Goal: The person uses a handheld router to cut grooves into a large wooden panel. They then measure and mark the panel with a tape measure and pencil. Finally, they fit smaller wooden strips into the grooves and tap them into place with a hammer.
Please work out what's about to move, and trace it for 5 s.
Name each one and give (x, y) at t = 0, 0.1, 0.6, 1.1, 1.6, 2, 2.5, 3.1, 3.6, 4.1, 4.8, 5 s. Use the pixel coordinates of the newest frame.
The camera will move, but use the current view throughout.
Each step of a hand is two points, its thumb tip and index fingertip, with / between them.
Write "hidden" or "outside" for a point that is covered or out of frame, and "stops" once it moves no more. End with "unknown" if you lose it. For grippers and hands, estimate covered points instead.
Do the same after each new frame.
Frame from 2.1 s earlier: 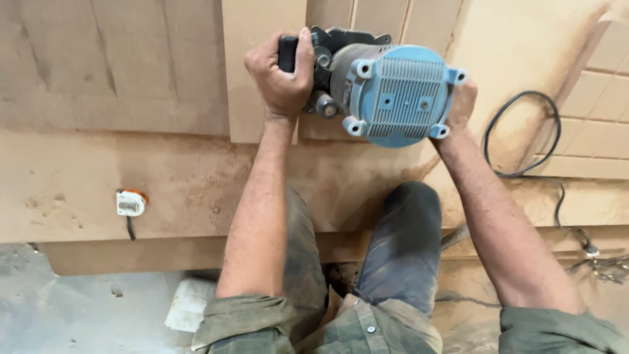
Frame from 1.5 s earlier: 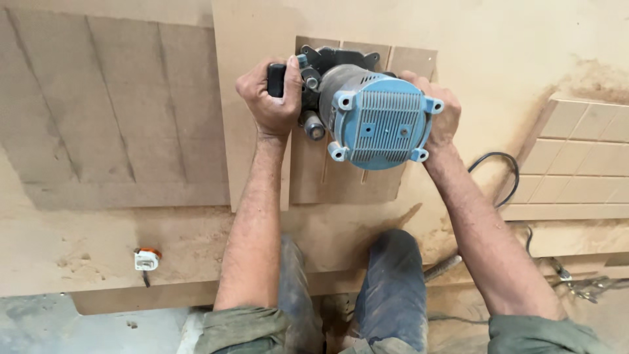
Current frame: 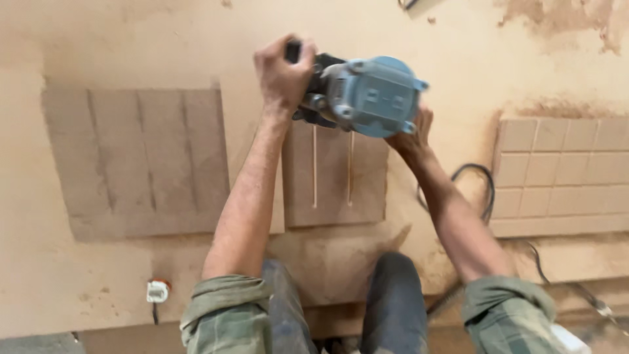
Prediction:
blue and grey handheld router: (356, 94) (383, 118) (469, 154) (467, 165) (464, 179) stops
light wooden strip: (248, 138) (248, 138) (251, 140) (234, 129) (221, 111) (221, 119) (281, 114) (296, 124) (318, 144) (325, 152) (320, 169) (318, 174)
wooden-handled hammer: (444, 297) (444, 297) (444, 297) (444, 297) (444, 297) (444, 297) (453, 299) (484, 308) (400, 304) (297, 292) (252, 263) (250, 272)
left hand: (316, 29)/(309, 47) (363, 44)/(345, 63) (286, 202)/(220, 206) (251, 193)/(233, 207) (237, 175)/(227, 191) (242, 180)/(227, 199) (281, 203)/(285, 190) (308, 197)/(248, 177) (314, 231)/(265, 202) (292, 232)/(246, 198) (257, 224)/(223, 225) (251, 227)/(218, 227)
right hand: (371, 105)/(387, 93) (386, 139)/(398, 127) (421, 181)/(421, 180) (413, 167)/(411, 170) (409, 253)/(411, 243) (416, 307)/(425, 296) (421, 285)/(427, 284) (458, 283)/(467, 280) (395, 272)/(400, 264) (328, 260)/(330, 239) (302, 245)/(305, 226) (297, 248)/(301, 232)

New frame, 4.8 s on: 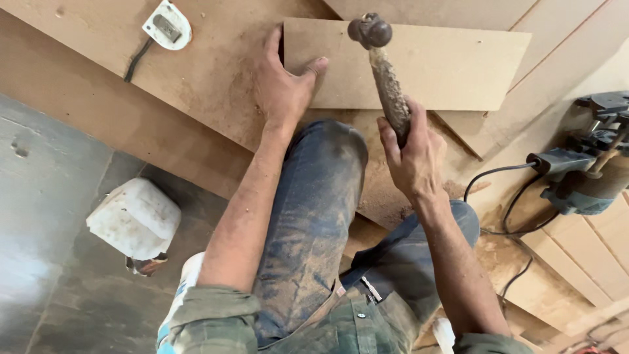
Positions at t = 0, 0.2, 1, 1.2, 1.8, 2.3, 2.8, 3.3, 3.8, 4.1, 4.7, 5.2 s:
light wooden strip: (403, 67) (405, 67) (392, 71) (406, 72) (343, 78) (336, 79) (337, 81) (342, 83) (340, 82) (340, 81) (382, 83) outside
wooden-handled hammer: (389, 87) (380, 93) (418, 91) (500, 192) (555, 258) (487, 184) (473, 172) (487, 192) (465, 176) (460, 176) (506, 273) (451, 255)
left hand: (323, 65)/(277, 31) (326, 60)/(285, 23) (319, 66)/(276, 33) (361, 65)/outside (333, 122)/(403, 70) (327, 131)/(399, 77) (328, 130)/(399, 82) (328, 132)/(400, 83) (329, 130)/(403, 85) (329, 129)/(399, 84) (354, 139)/(410, 72) outside
right hand: (385, 125)/(403, 106) (382, 123)/(399, 109) (388, 121)/(403, 112) (427, 193)/(430, 183) (433, 227)/(429, 219) (389, 177)/(401, 180) (386, 175)/(401, 178) (395, 184)/(404, 190) (388, 176)/(405, 186) (386, 174)/(398, 179) (446, 265)/(449, 265) (411, 250)/(424, 254)

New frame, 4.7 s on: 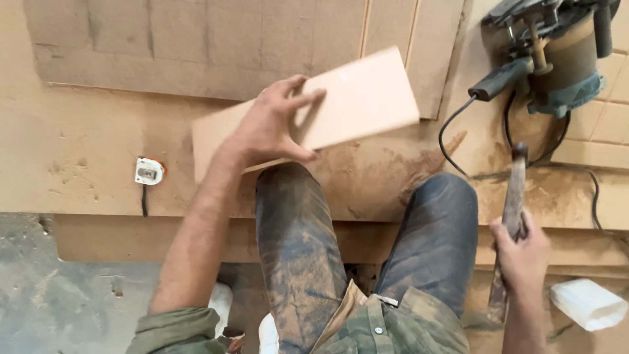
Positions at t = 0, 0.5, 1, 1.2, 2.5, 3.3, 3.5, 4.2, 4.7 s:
light wooden strip: (310, 113) (202, 61) (202, 61) (202, 61) (202, 61) (195, 46) (180, 34) outside outside
wooden-handled hammer: (513, 205) (491, 213) (488, 196) (490, 201) stops
white and orange tape measure: (149, 172) (149, 172) (149, 172) (149, 172) (130, 159) (50, 159) (129, 142) outside outside
left hand: (313, 165)/(323, 93) outside (258, 253)/(257, 241) (243, 288)/(239, 278) (164, 143)/(150, 133) (39, 148)/(63, 142) (126, 134)/(143, 132) (285, 14)/outside (317, 18)/outside
right hand: (494, 224)/(499, 223) (469, 226)/(488, 224) (459, 182)/(489, 180) (459, 174)/(498, 169) (394, 316)/(407, 312) (247, 171)/(226, 104) (183, 137)/(174, 68) outside outside

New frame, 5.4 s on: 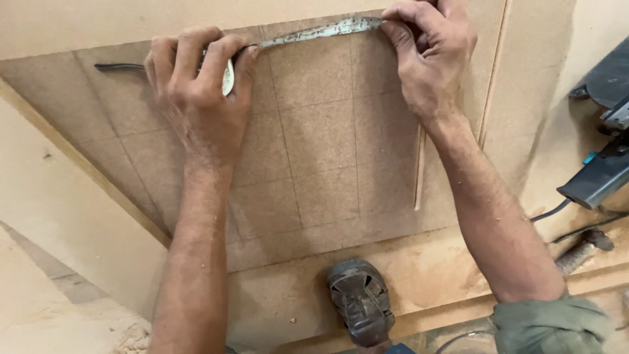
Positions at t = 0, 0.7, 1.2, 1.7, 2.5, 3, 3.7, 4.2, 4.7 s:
white and orange tape measure: (225, 77) (242, 77) (242, 80) (238, 60) (252, 64) (254, 66) (253, 65) (255, 63) (152, 94)
short pencil: hidden hidden hidden (369, 56) (321, 52) (323, 51) (322, 50) (393, 18) hidden
left hand: (256, 54)/(240, 48) (266, 49)/(253, 46) (263, 50)/(254, 48) (273, 52)/(263, 44) (266, 57)/(268, 47) (267, 57)/(271, 49) (270, 58)/(269, 49) (268, 58)/(268, 51) (190, 69)/(181, 66)
right hand: (391, 26)/(391, 21) (404, 16)/outside (523, 153)/(558, 131) (384, 68)/(384, 52) (319, 54)/(322, 46) (319, 52)/(323, 46) (320, 51)/(322, 46) (397, 24)/(401, 9) (379, 7)/outside

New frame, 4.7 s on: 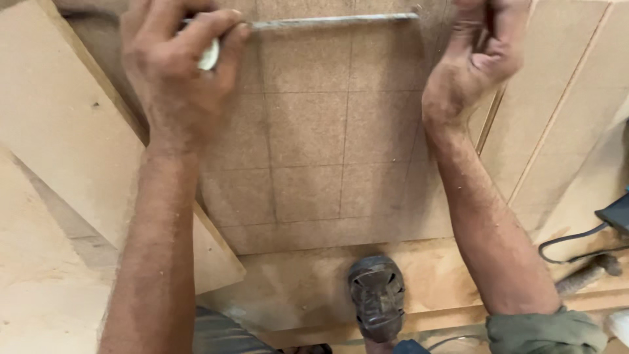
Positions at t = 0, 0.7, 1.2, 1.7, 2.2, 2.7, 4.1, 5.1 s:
white and orange tape measure: (206, 54) (220, 58) (226, 52) (222, 52) (235, 47) (247, 48) (189, 64) (139, 58)
short pencil: hidden hidden hidden (467, 69) (328, 45) (315, 35) outside (413, 10)
left hand: (251, 32)/(243, 28) (247, 30)/(240, 20) (260, 38)/(254, 29) (259, 40)/(252, 33) (259, 35)/(261, 25) (262, 36)/(267, 26) (217, 27)/(207, 21) (171, 33)/(166, 25)
right hand: outside (426, 8)/outside (438, 15)/(441, 3) (463, 69)/(476, 54) (330, 49)/(329, 38) (325, 40)/(318, 29) (423, 21)/outside (420, 22)/(420, 8)

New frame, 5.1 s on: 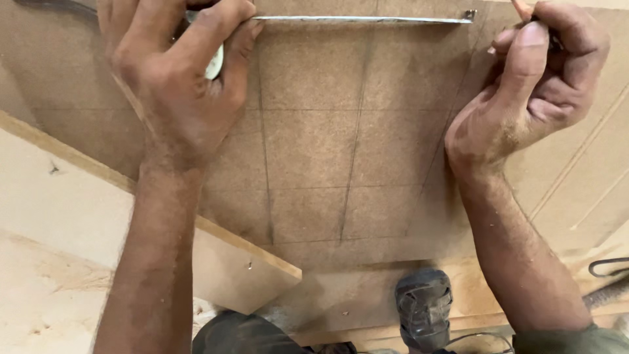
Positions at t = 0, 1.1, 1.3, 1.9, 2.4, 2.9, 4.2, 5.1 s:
white and orange tape measure: (211, 61) (211, 61) (209, 63) (212, 64) (216, 71) (224, 69) (232, 35) (228, 27)
short pencil: (531, 18) (516, 34) (483, 27) (467, 22) (458, 71) (374, 63) (334, 36) (446, 5)
left hand: (247, 32)/(246, 24) (251, 36)/(245, 25) (246, 38)/(244, 23) (253, 37)/(246, 27) (265, 36)/(251, 28) (263, 33)/(257, 23) (277, 20)/(271, 17) (270, 26)/(261, 21)
right hand: (538, 33)/(540, 17) (496, 31)/(506, 16) (447, 31)/(474, 7) (434, 26)/(457, 8) (465, 76)/(470, 54) (375, 69)/(378, 49) (335, 36)/(332, 23) (445, 29)/outside

